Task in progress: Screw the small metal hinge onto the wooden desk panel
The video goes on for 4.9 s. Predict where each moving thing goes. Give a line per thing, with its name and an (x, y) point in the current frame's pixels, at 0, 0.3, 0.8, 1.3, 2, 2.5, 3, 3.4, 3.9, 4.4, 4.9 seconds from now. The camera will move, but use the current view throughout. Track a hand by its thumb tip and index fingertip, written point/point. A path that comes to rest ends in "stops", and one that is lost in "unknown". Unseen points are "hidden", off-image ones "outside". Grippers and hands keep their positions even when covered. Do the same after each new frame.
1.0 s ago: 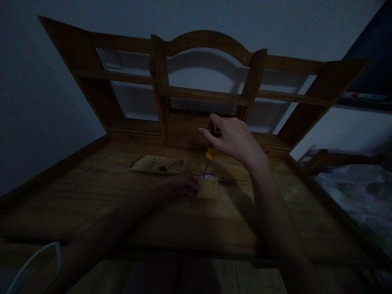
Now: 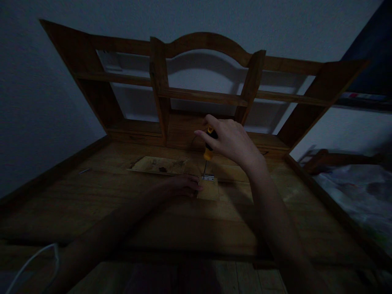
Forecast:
right hand: (201, 133)/(203, 128) (207, 136)/(199, 127) (211, 137)/(205, 131) (207, 133)/(200, 127) (206, 136)/(200, 125) (205, 135)/(200, 125) (204, 136)/(199, 127) (200, 135)/(202, 128) (202, 139)/(199, 125) (202, 128)/(206, 126) (192, 131)/(206, 137)

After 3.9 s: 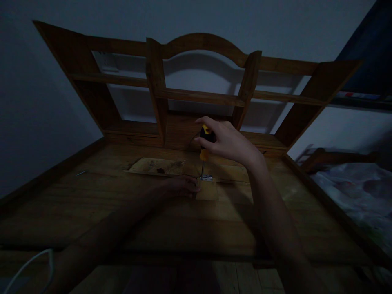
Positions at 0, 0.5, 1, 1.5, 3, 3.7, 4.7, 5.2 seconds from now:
right hand: (200, 140)/(196, 125) (199, 128)/(203, 127) (189, 132)/(204, 137) (192, 132)/(204, 134) (196, 132)/(193, 125) (199, 134)/(191, 115) (200, 129)/(201, 124) (204, 127)/(201, 122)

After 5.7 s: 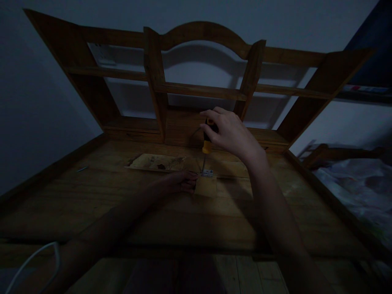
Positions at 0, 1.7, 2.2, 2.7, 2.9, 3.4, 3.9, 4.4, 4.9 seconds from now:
right hand: (206, 126)/(199, 117) (200, 128)/(202, 122) (198, 128)/(205, 122) (203, 134)/(199, 121) (207, 132)/(198, 116) (207, 133)/(196, 116) (204, 134)/(195, 116) (204, 138)/(192, 115) (207, 135)/(196, 115)

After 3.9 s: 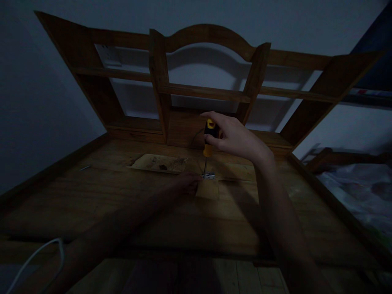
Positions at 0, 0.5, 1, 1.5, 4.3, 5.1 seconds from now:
yellow and black screwdriver: (208, 147) (207, 147) (209, 148) (209, 148) (210, 143) (237, 115)
right hand: (208, 136)/(199, 118) (207, 140)/(195, 117) (210, 137)/(200, 116) (211, 139)/(197, 119) (210, 133)/(200, 112) (233, 103)/(238, 85)

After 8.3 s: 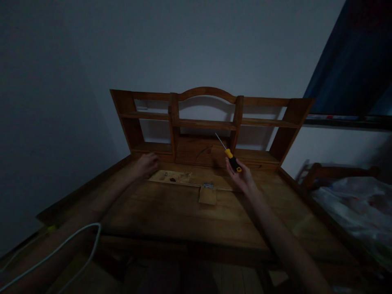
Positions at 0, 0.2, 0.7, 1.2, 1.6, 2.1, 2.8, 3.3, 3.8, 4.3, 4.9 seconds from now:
yellow and black screwdriver: (229, 154) (229, 163) (227, 178) stops
left hand: (168, 162)/(168, 163) (198, 168)/(200, 168) (212, 185)/(214, 185) (211, 184)/(213, 181) (212, 185)/(213, 184) stops
right hand: (236, 162)/(233, 158) (228, 170)/(229, 168) (221, 178)/(223, 183) stops

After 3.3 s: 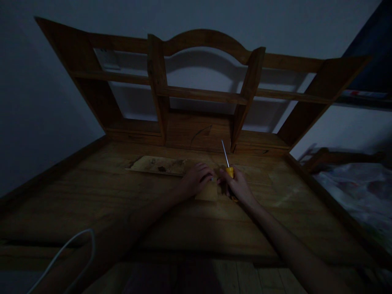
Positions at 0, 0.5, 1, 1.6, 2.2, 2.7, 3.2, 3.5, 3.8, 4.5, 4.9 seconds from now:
yellow and black screwdriver: (230, 171) (229, 171) (229, 170) (229, 171) (229, 171) (229, 171) (229, 171) (229, 172) (229, 171) (229, 172) (235, 155)
left hand: (213, 177)/(214, 178) (214, 176)/(214, 177) (213, 176)/(214, 178) (214, 177)/(211, 177) (212, 178)/(214, 176) (213, 178)/(213, 176) (214, 178)/(217, 170) (200, 159)/(197, 168) (201, 179)/(191, 189) (203, 197)/(198, 204) (202, 191)/(195, 198)
right hand: (221, 168)/(224, 175) (221, 169)/(224, 175) (220, 169)/(223, 175) (221, 169)/(223, 175) (221, 169)/(223, 175) (221, 169)/(223, 175) (221, 169)/(223, 175) (221, 169)/(223, 175) (220, 169)/(223, 175) (221, 169)/(223, 175) (232, 159)/(232, 159)

